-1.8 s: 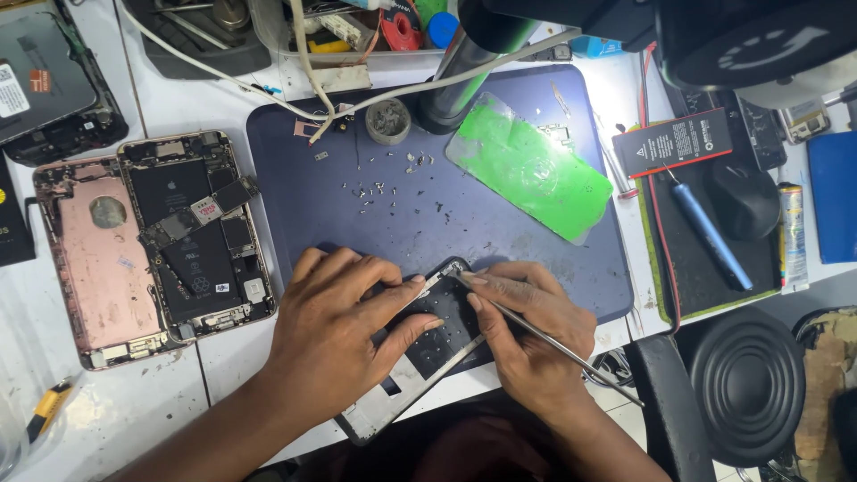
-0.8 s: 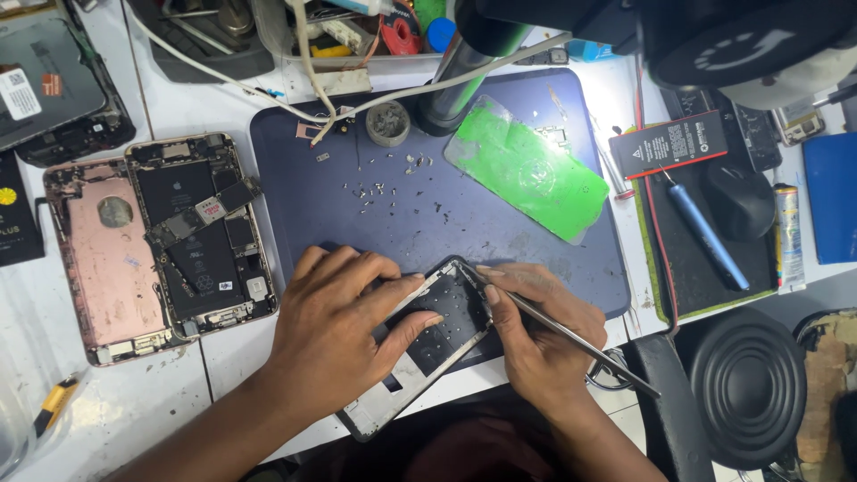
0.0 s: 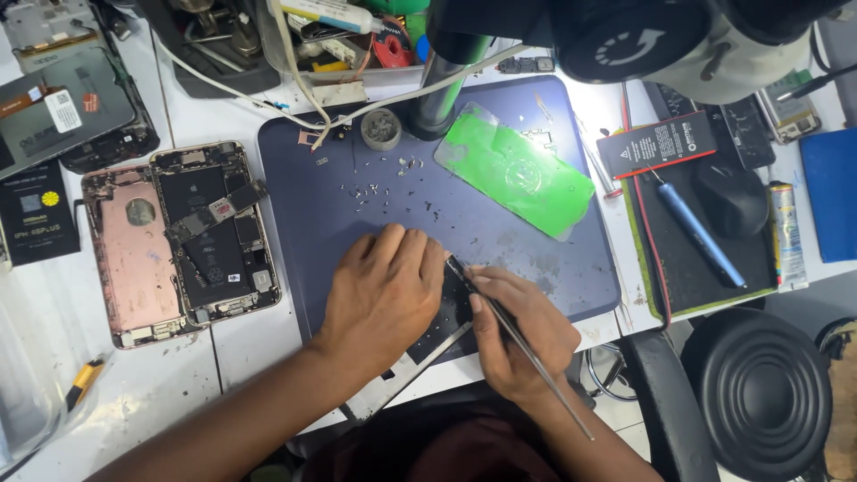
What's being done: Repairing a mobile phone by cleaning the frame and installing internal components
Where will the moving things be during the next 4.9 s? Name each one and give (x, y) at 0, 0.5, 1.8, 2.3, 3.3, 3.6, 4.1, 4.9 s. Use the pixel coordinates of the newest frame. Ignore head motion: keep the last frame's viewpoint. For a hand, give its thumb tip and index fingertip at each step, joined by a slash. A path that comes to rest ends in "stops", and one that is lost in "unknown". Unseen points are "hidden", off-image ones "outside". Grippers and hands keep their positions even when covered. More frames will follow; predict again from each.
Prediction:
black and silver phone frame: (403, 339) (402, 337) (386, 313) (384, 310) (384, 309) (386, 310) (387, 315) (400, 329)
long metal tweezers: (520, 341) (520, 343) (580, 300) (573, 299) (559, 302) (553, 304) (559, 300) (556, 288)
left hand: (419, 245)/(421, 273) (443, 244)/(417, 266) (419, 357)/(425, 289) (417, 352)/(423, 290) (418, 351)/(426, 288) (424, 353)/(427, 288) (419, 354)/(426, 290) (439, 359)/(428, 294)
right hand: (479, 297)/(478, 285) (478, 288)/(478, 278) (496, 280)/(490, 270) (496, 287)/(488, 276) (482, 289)/(469, 274) (478, 294)/(465, 279) (482, 288)/(474, 273) (486, 280)/(470, 268)

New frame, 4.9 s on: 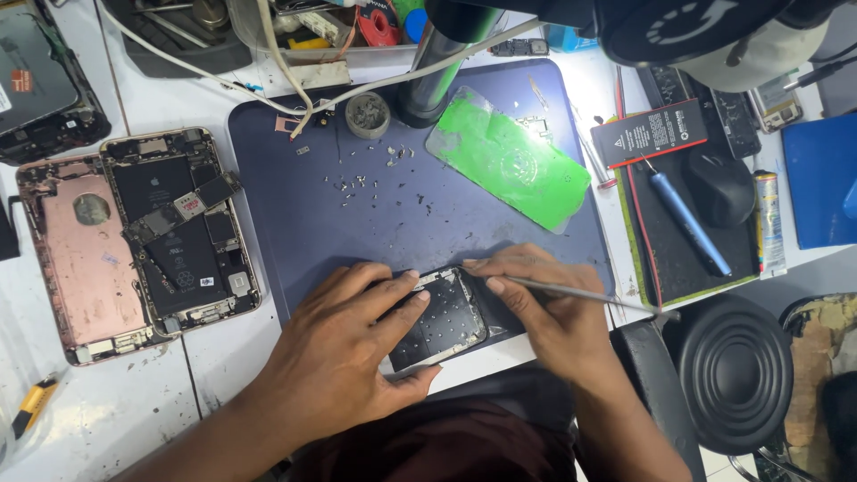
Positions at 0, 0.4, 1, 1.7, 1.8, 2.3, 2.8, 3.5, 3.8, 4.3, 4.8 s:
black and silver phone frame: (396, 335) (397, 339) (396, 339) (395, 334) (391, 334) (384, 334) (383, 337) (386, 345) (379, 339) (380, 337) (382, 332)
long metal tweezers: (562, 289) (552, 271) (558, 243) (625, 280) (579, 282) (444, 289) (454, 278) (437, 273) (493, 227) (561, 269) (620, 236)
left hand: (438, 364)/(425, 296) (439, 365)/(425, 298) (436, 364)/(425, 299) (436, 366)/(425, 298) (431, 370)/(423, 299) (431, 371)/(414, 316) (428, 374)/(413, 319) (427, 371)/(411, 323) (427, 378)/(408, 323) (436, 302)/(418, 279) (426, 273)/(413, 281)
right hand: (488, 281)/(470, 268) (472, 279)/(455, 270) (476, 255)/(466, 259) (537, 258)/(528, 264) (566, 256)/(528, 245) (462, 283)/(456, 276) (465, 277)/(467, 270) (410, 275)/(472, 274) (489, 233)/(509, 236) (538, 273)/(548, 278) (605, 244)/(561, 265)

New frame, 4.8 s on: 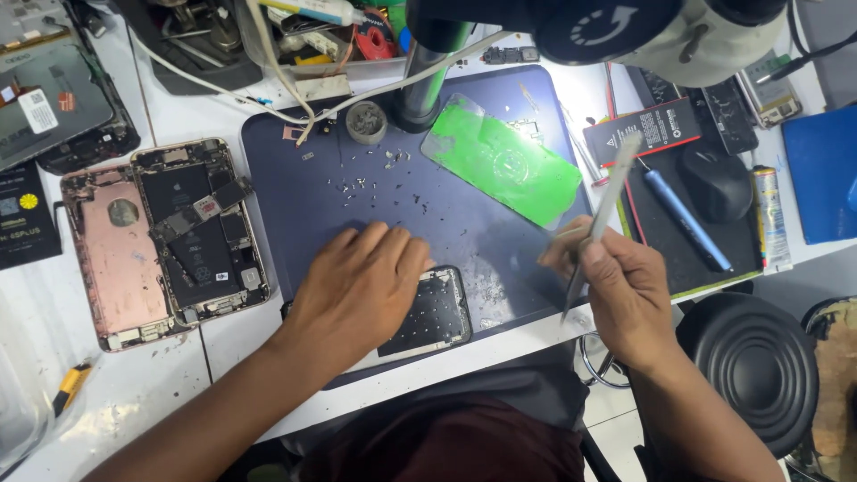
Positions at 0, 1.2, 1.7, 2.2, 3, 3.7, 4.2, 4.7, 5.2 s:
black and silver phone frame: (379, 321) (374, 324) (378, 329) (378, 329) (397, 341) (401, 340) (400, 342) stops
long metal tweezers: (599, 225) (596, 291) (594, 290) (593, 293) (555, 350) (540, 375) (543, 365) (547, 346) (572, 330)
left hand: (420, 266)/(408, 274) (460, 316)/(450, 337) (401, 213)/(373, 236) (429, 307)/(381, 255) (454, 345)/(397, 251) (460, 343)/(397, 255) (457, 348)/(398, 252) stops
right hand: (584, 233)/(546, 255) (527, 298)/(536, 286) (529, 297)/(535, 284) (535, 295)/(539, 283) (498, 311)/(496, 306) (493, 324)/(485, 319) (491, 315)/(495, 303) (484, 304)/(486, 294) (508, 297)/(508, 289)

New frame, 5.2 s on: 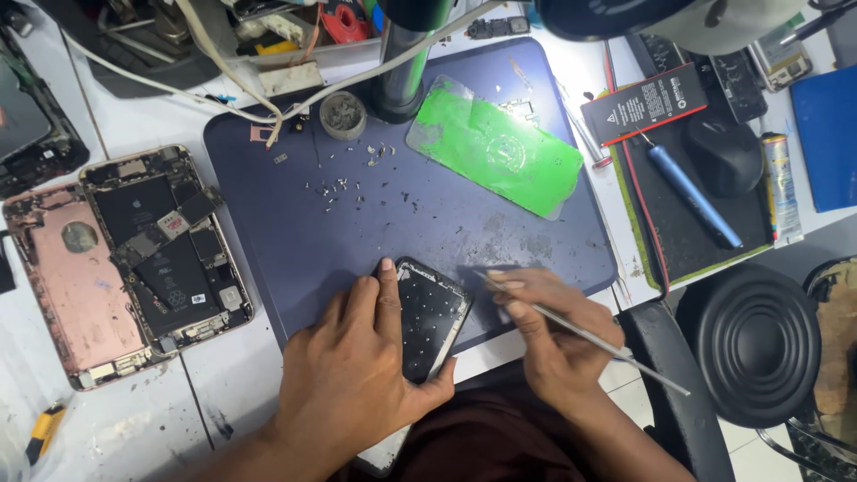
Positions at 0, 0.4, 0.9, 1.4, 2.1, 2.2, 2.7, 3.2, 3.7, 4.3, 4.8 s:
long metal tweezers: (583, 333) (525, 341) (497, 331) (514, 318) (518, 324) (516, 326) (512, 330) (521, 329) (516, 322) (531, 310) (510, 210)
right hand: (511, 301)/(509, 291) (458, 301)/(449, 283) (450, 295)/(440, 280) (448, 285)/(440, 275) (455, 288)/(443, 277) (453, 287)/(442, 277) (447, 288)/(438, 276) (455, 290)/(442, 277) (449, 290)/(440, 275) (462, 289)/(453, 270) (498, 244)/(533, 222)

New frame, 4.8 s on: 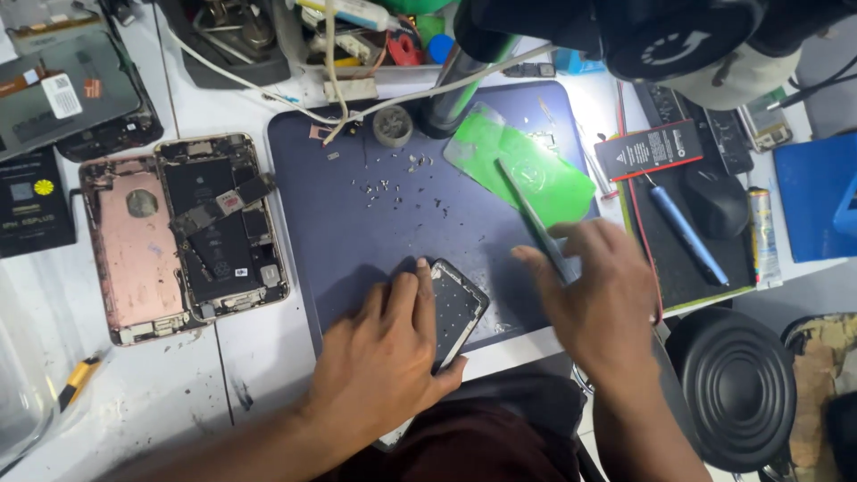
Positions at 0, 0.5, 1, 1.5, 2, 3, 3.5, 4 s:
black and silver phone frame: (416, 352) (418, 353) (418, 358) (417, 355) (421, 356) (427, 294) (409, 280) (419, 295)
left hand: (468, 356)/(421, 260) (463, 358)/(420, 267) (463, 366)/(421, 275) (461, 363)/(423, 271) (462, 361)/(426, 271) (446, 344)/(389, 203) (398, 255)/(388, 246) (413, 281)/(402, 259)
right hand: (517, 253)/(549, 237) (446, 266)/(460, 278) (471, 247)/(476, 252) (444, 277)/(451, 268) (464, 276)/(465, 280) (508, 248)/(495, 247) (494, 262)/(491, 264) (465, 265)/(521, 284)

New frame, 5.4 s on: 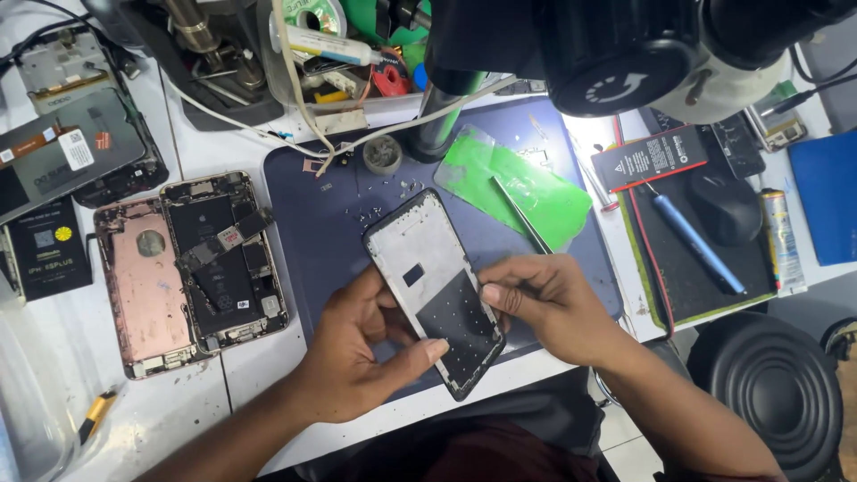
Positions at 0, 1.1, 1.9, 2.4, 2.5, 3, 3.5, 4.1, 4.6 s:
black and silver phone frame: (434, 293) (442, 323) (436, 330) stops
long metal tweezers: (532, 233) (532, 233) (617, 346) (564, 359) (563, 361) (554, 361) stops
left hand: (445, 347)/(436, 272) (407, 297)/(392, 262) (419, 294)/(356, 301) (443, 391)/(423, 302) stops
right hand: (482, 296)/(472, 298) (481, 304)/(475, 309) (610, 314)/(578, 307) (521, 348)/(510, 319) (518, 346)/(506, 317) (508, 343)/(494, 313) (525, 333)/(498, 308) (529, 342)/(505, 316) (526, 341)/(510, 316)

